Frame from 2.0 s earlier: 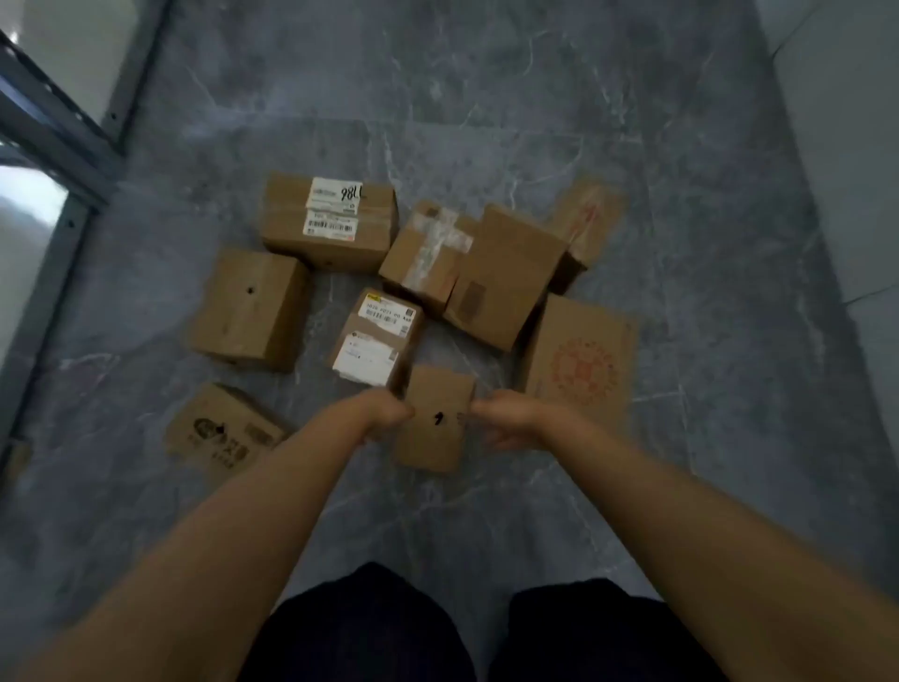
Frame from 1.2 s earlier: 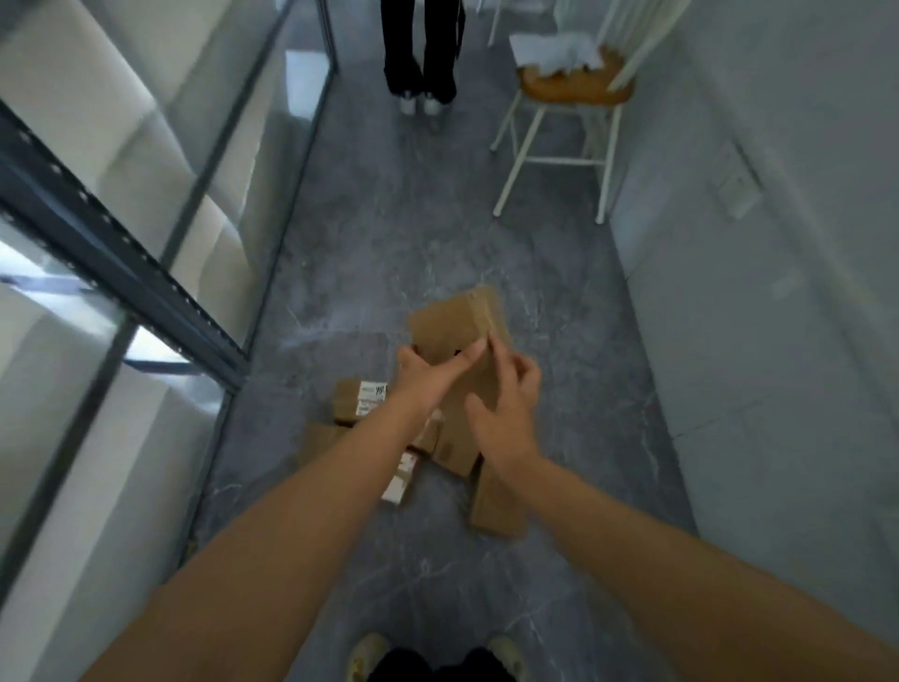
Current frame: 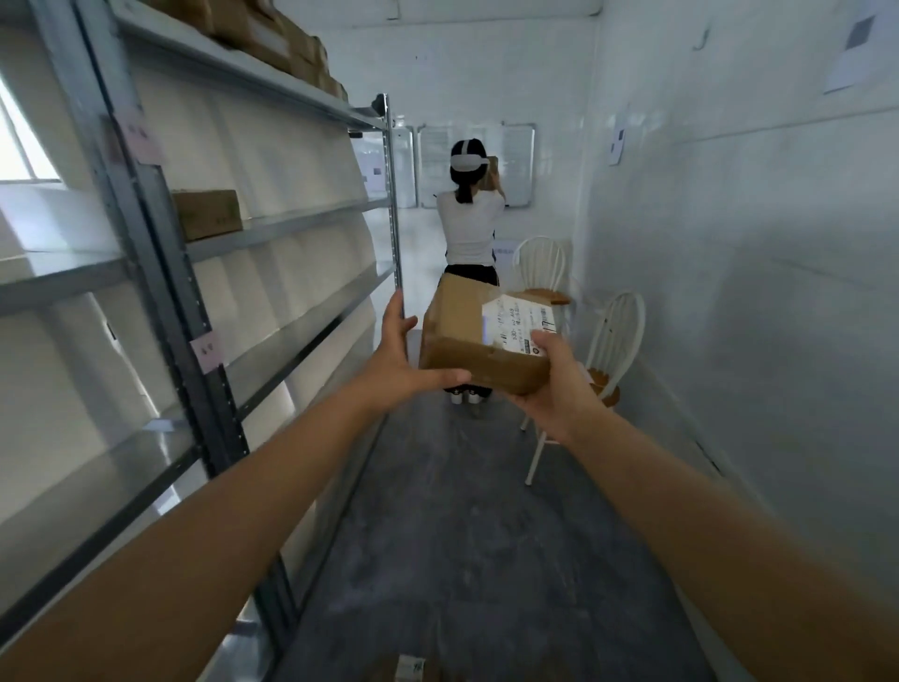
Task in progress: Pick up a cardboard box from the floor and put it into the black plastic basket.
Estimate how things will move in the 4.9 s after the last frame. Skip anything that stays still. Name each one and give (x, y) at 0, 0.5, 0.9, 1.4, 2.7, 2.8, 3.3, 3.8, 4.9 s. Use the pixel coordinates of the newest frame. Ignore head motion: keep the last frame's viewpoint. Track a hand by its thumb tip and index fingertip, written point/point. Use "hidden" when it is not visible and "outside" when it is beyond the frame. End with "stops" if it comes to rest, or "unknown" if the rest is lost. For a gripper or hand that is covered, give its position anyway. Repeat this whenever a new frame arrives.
small cardboard box marked 7917: (486, 335) (389, 349) (312, 347) (86, 370) hidden hidden hidden hidden hidden
left hand: (467, 374)/(400, 291) (354, 336)/(340, 307) (266, 316)/(243, 300) (8, 362)/(42, 352) unknown
right hand: (526, 336)/(520, 334) (435, 351)/(444, 329) (359, 358)/(336, 366) (152, 359)/(122, 351) unknown

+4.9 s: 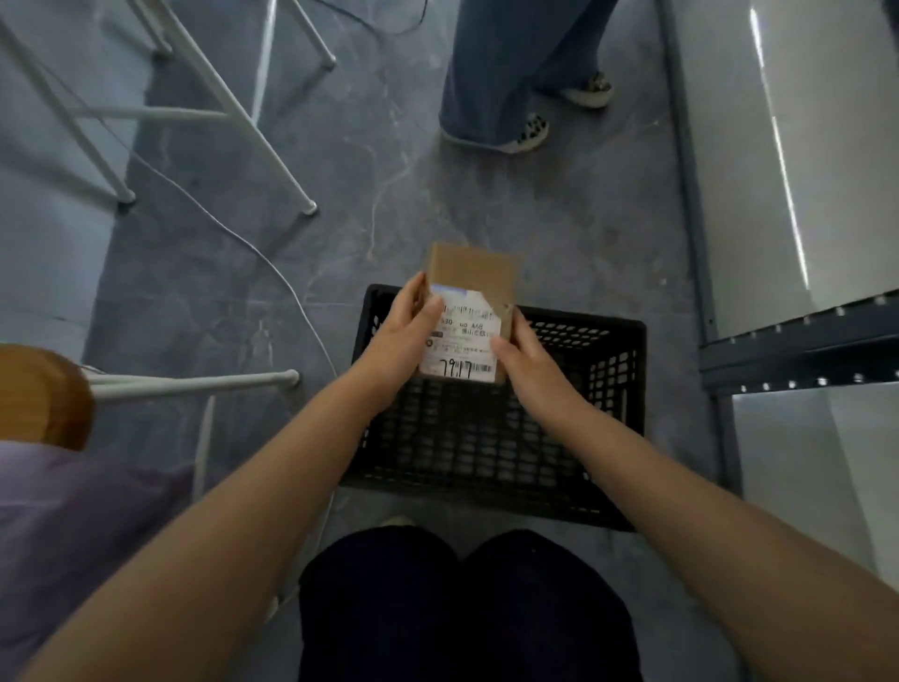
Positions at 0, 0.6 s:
small cardboard box marked 7917: (468, 312) (416, 361)
left hand: (441, 294)/(429, 276) (399, 349)/(390, 335)
right hand: (488, 333)/(494, 297) (428, 364)/(436, 345)

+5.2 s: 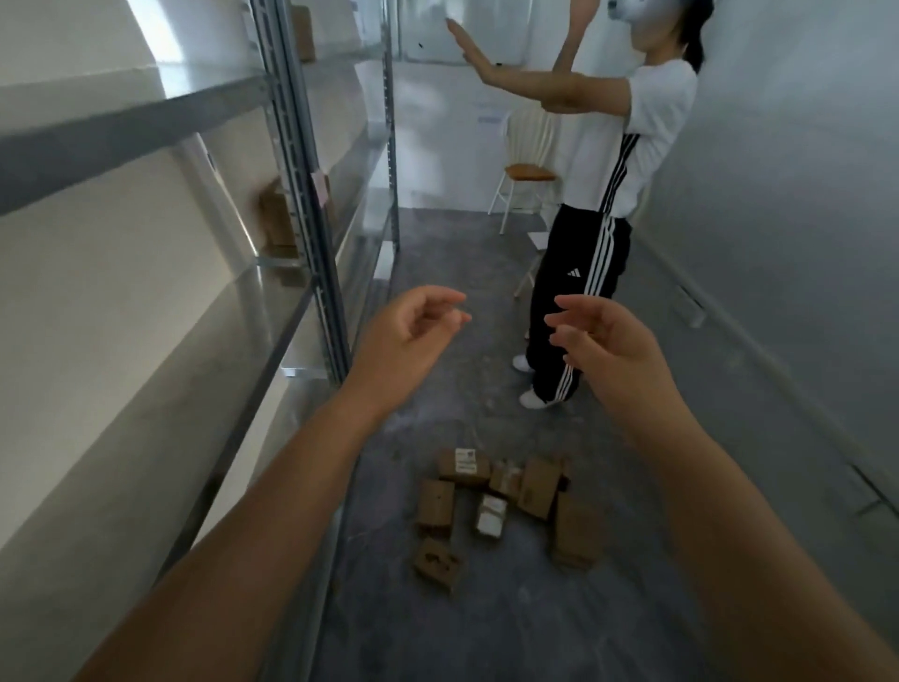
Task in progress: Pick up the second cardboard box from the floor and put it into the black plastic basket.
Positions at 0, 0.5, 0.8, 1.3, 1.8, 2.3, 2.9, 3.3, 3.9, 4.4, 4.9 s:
cardboard box with torn label: (435, 506) (435, 506) (435, 506) (435, 506) (435, 506) (437, 503) (486, 300) (514, 201) (502, 144) (507, 148) (495, 172)
left hand: (458, 311)/(469, 298) (484, 253)/(489, 245) (445, 275)/(451, 270) (425, 319)/(430, 317) (420, 436)/(422, 435) (438, 492)/(429, 498) (472, 282)/(464, 299) (492, 216)/(478, 187) (482, 152)/(477, 151) (475, 162)/(472, 135) (465, 176)/(464, 156)
right hand: (559, 322)/(554, 298) (549, 264)/(542, 247) (500, 285)/(496, 275) (463, 317)/(464, 310) (455, 439)/(454, 434) (441, 503)/(445, 505) (491, 315)/(504, 306) (527, 214)/(526, 201) (515, 173)/(532, 153) (541, 151)/(568, 136) (533, 159)/(553, 146)

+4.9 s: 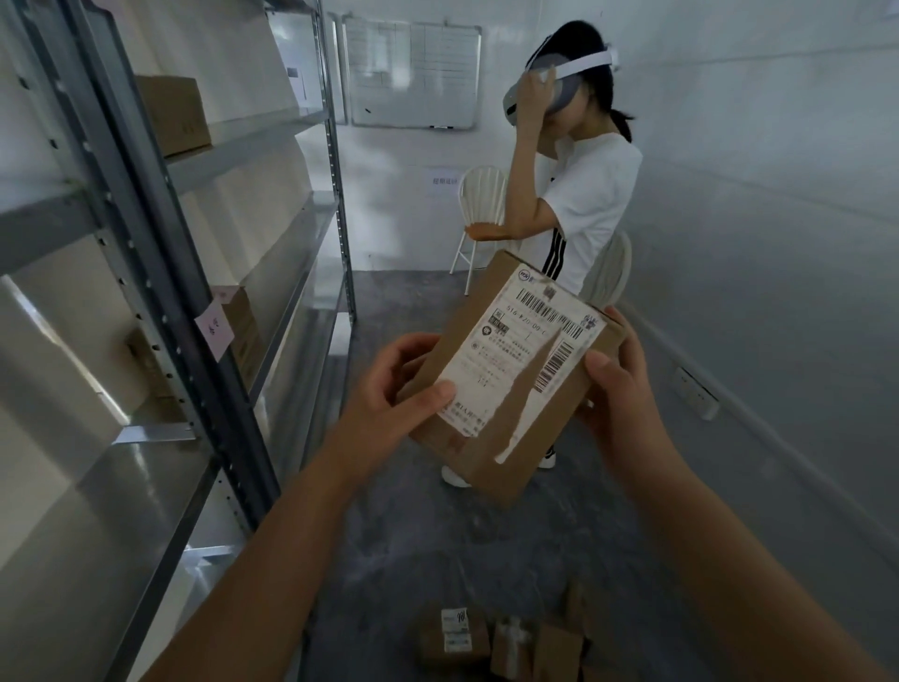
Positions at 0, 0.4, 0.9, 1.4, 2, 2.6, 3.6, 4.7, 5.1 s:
cardboard box with torn label: (508, 374) (440, 415) outside hidden hidden hidden hidden hidden hidden
left hand: (453, 389)/(447, 344) (403, 411)/(364, 335) outside unknown
right hand: (584, 358)/(596, 305) (491, 350)/(470, 318) (324, 652)/(281, 496) unknown

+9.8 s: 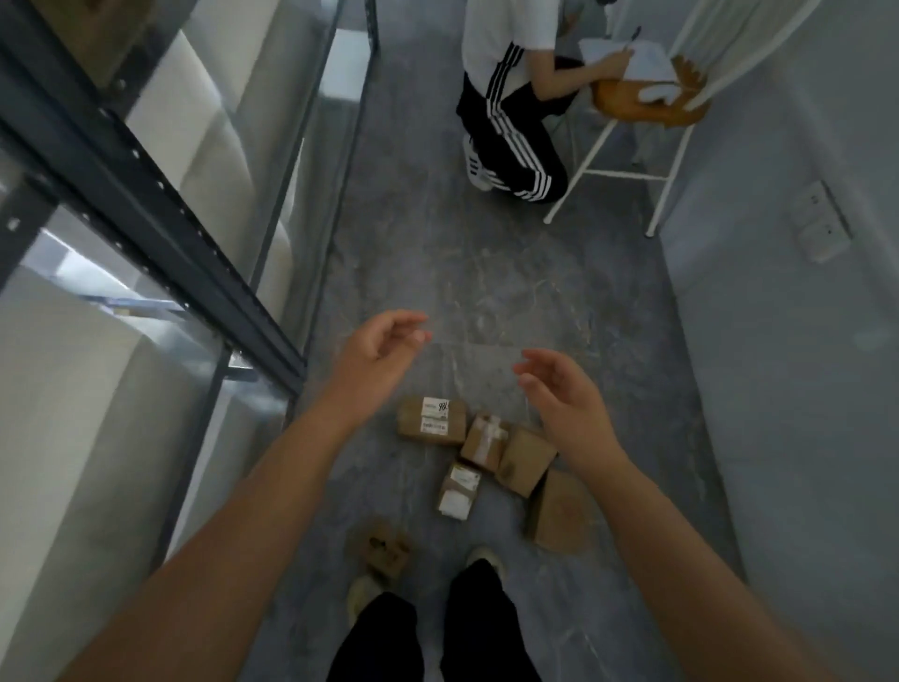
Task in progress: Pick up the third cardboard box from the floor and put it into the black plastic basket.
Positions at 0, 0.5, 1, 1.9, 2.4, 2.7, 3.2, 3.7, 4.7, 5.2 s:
long cardboard box marked 7786: (431, 419) (431, 419) (434, 417) (404, 201) outside hidden hidden hidden hidden hidden
left hand: (418, 334)/(425, 319) (399, 428)/(401, 420) (419, 428)/(398, 415) (301, 100)/(268, 41) outside unknown
right hand: (522, 374)/(518, 351) (466, 438)/(463, 425) (445, 428)/(458, 411) (474, 230)/(464, 250) outside/(296, 70) unknown

